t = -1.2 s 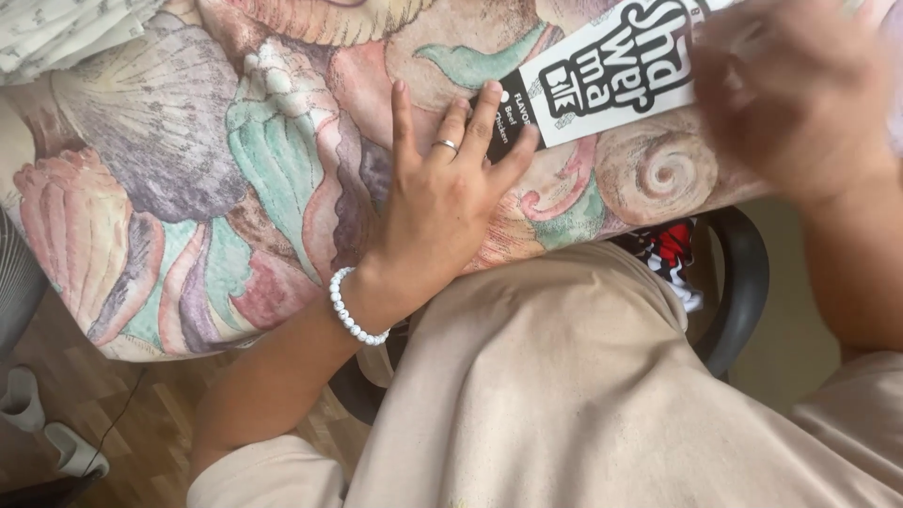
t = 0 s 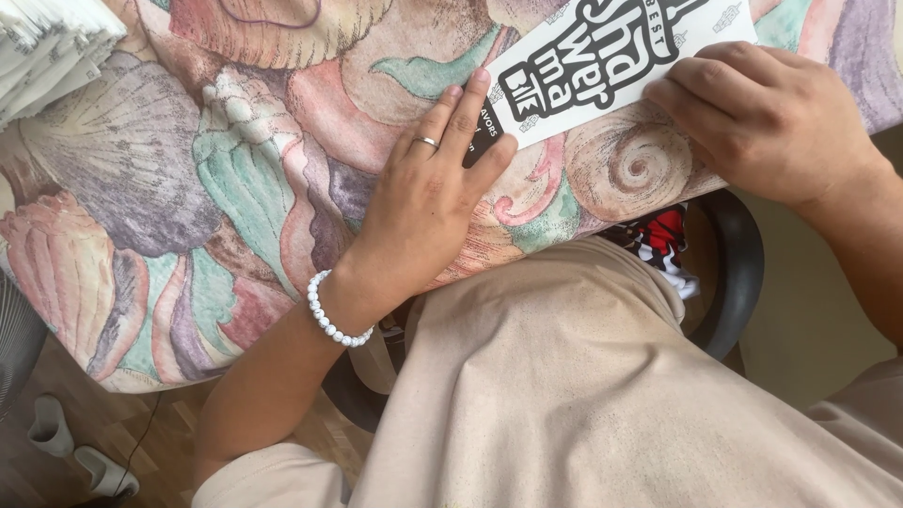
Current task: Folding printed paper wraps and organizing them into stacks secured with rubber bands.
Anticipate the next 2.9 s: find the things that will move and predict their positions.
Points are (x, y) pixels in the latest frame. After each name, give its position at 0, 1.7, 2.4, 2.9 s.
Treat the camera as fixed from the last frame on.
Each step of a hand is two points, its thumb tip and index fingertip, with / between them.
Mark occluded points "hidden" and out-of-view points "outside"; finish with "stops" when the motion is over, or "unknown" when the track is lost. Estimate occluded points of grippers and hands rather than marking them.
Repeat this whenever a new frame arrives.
printed shawarma paper wrap: (600, 63) (598, 62) (603, 60) (621, 81)
left hand: (455, 166)/(508, 138) (449, 170)/(523, 126) (484, 134)/(487, 79) (520, 63)/(509, 70)
right hand: (667, 87)/(657, 85) (734, 58)/(704, 74) outside (648, 50)/(671, 36)

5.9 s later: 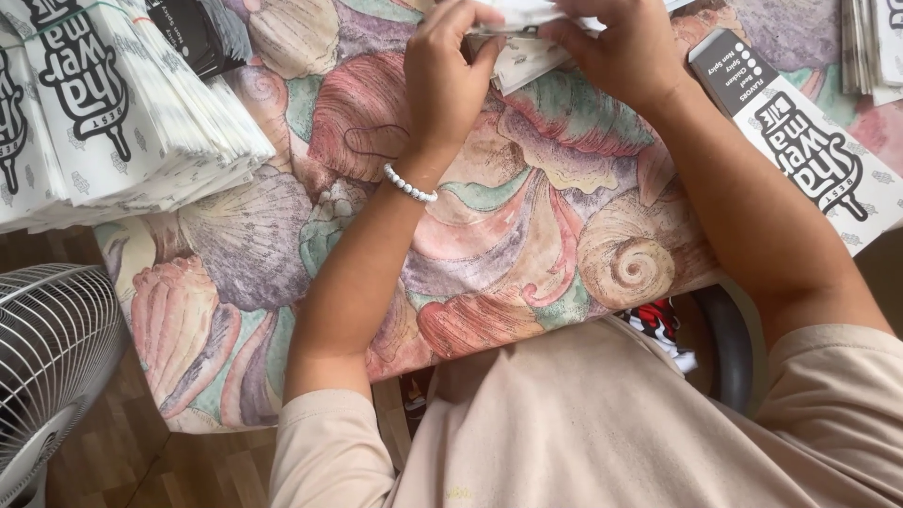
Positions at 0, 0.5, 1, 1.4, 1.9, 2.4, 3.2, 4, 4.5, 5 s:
printed shawarma paper wrap: (533, 14) (520, 75) (530, 121) (527, 107) (516, 100) (529, 100) (526, 101) (532, 109) (523, 111) (582, 257)
left hand: (502, 35)/(496, 27) (415, 58)/(460, 58) (434, 139)/(421, 110) (443, 148)/(430, 123) (437, 149)/(440, 125) (453, 155)/(462, 133) (446, 153)/(442, 131) (467, 151)/(467, 132) (466, 157)/(468, 132) (476, 304)/(465, 250)
right hand: (542, 30)/(553, 22) (494, 161)/(477, 151) unknown

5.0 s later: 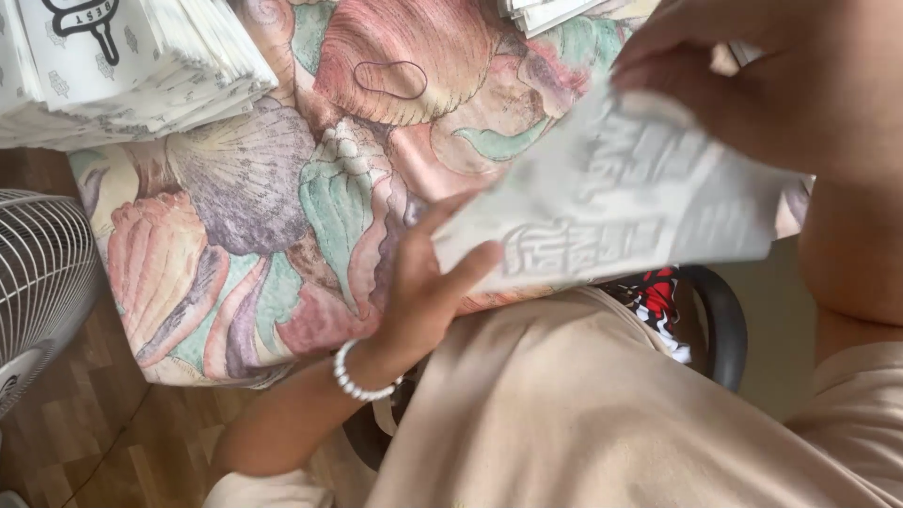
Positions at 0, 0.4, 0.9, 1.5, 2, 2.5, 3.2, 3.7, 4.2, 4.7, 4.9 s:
printed shawarma paper wrap: (614, 198) (562, 199) (559, 200) (552, 207) (548, 207) (558, 201) stops
left hand: (497, 246)/(484, 195) (469, 123)/(470, 111) (467, 111)/(455, 115) (465, 115)/(456, 124) (420, 112)/(405, 118) (471, 154)/(493, 116) (460, 155)/(503, 112) (475, 152)/(522, 121) (481, 160)/(537, 114) (496, 157)/(524, 110) (494, 145)/(520, 115)
right hand: (625, 65)/(628, 70) (533, 106)/(528, 115) (553, 110)/(531, 120) (540, 135)/(512, 116) (532, 137)/(488, 113) (560, 137)/(535, 121) (661, 125)/(610, 113) (655, 128)/(586, 121) (685, 139)/(676, 127) (561, 143)/(560, 124) (667, 145)/(645, 122)

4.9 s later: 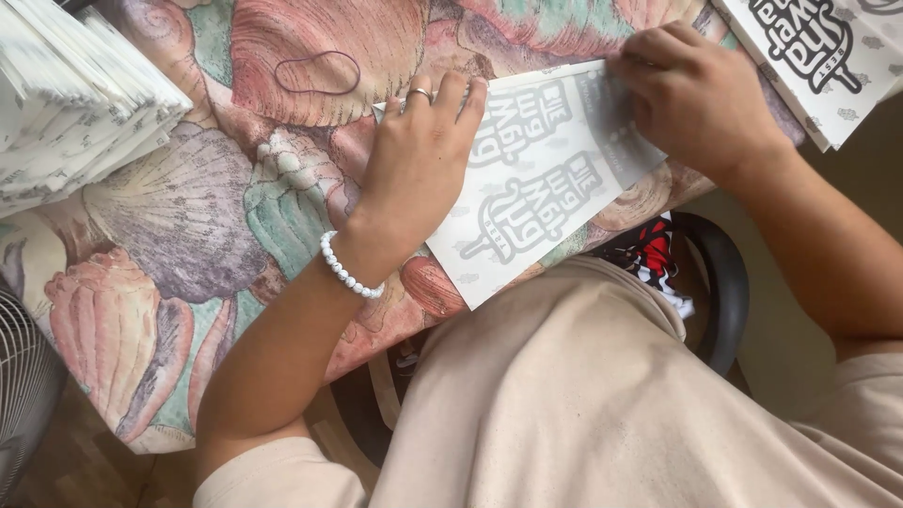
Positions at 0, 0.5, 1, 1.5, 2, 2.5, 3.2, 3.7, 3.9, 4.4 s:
printed shawarma paper wrap: (533, 167) (533, 165) (529, 183) (528, 166) (537, 162) (607, 82) (554, 20) (575, 105) (551, 108) (553, 105)
left hand: (453, 124)/(474, 84) (433, 128)/(469, 78) (453, 114)/(461, 97) (430, 113)/(462, 86) (505, 113)/(478, 77) (559, 53)/(540, 37) (488, 75)/(482, 49) (402, 134)/(396, 64) (425, 128)/(419, 102) (429, 134)/(430, 121)
right hand: (639, 85)/(611, 64) (550, 82)/(553, 93) (479, 108)/(492, 112) (556, 83)/(565, 86) (616, 57)/(598, 64) (755, 18)/outside outside (551, 35)/(544, 31) (523, 42)/(521, 30) (512, 224)/(502, 205)

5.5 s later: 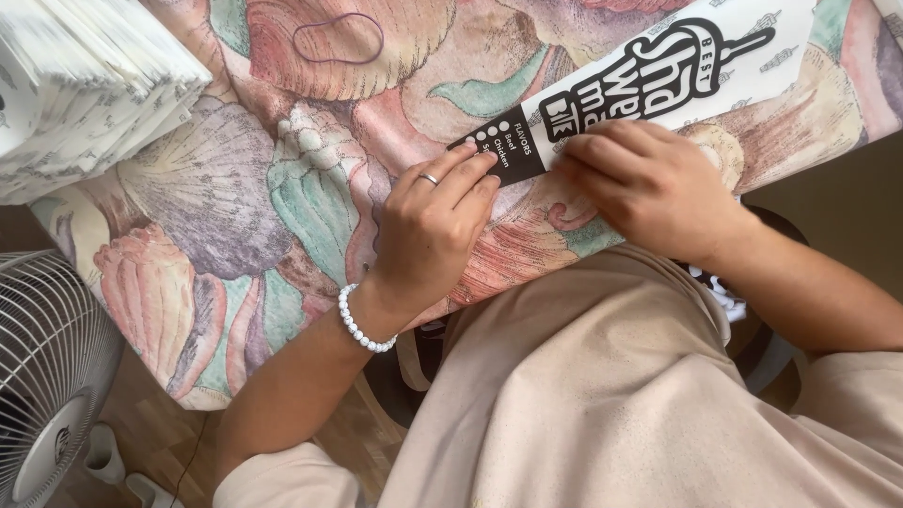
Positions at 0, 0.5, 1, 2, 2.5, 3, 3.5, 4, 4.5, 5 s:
printed shawarma paper wrap: (621, 92) (608, 94) (608, 95) (610, 96) (592, 99) (602, 92) stops
left hand: (490, 178)/(495, 180) (488, 180)/(490, 182) (477, 177)/(486, 189) (476, 190)/(489, 174) (477, 184)/(491, 177) (466, 192)/(536, 154) (514, 169)/(536, 159) (492, 167)/(531, 148) (519, 166)/(532, 156) (521, 167)/(545, 146)
right hand: (576, 172)/(560, 157) (600, 160)/(593, 148) (626, 146)/(614, 137) (568, 120)/(541, 94) (612, 52)/(591, 52) (759, 27)/(741, 46) (700, 111)/(689, 104) (682, 105)/(686, 118) unknown

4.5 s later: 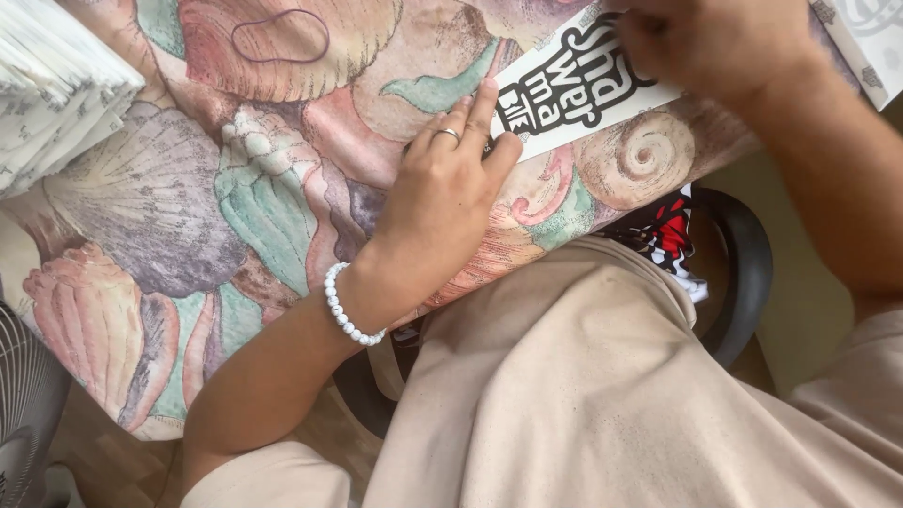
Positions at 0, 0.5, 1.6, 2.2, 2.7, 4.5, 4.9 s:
printed shawarma paper wrap: (875, 35) (875, 35) (875, 35) (875, 35) (875, 35) hidden (618, 11)
printed shawarma paper wrap: (567, 87) (562, 84) (566, 80) (564, 72) (583, 52) (570, 87) (593, 122)
left hand: (486, 164)/(497, 153) (487, 165)/(510, 143) (496, 177)/(493, 131) (465, 152)/(475, 140) (425, 49)/(431, 4) (428, 82)/(440, 80) (483, 107)/(444, 9)

